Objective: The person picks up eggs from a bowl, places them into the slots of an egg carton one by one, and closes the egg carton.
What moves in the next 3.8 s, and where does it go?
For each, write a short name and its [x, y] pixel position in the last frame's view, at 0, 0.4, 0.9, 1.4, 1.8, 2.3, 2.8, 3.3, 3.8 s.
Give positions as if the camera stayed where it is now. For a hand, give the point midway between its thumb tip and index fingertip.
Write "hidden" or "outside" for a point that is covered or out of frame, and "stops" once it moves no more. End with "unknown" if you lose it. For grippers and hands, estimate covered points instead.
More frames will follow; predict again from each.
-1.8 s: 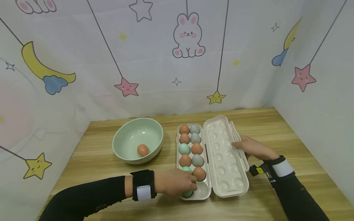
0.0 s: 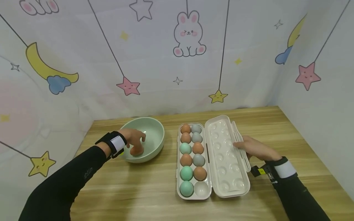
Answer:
left hand: [140, 146] [139, 149] [141, 149] [141, 144] [152, 141] [175, 157] [191, 181] [201, 190] unknown

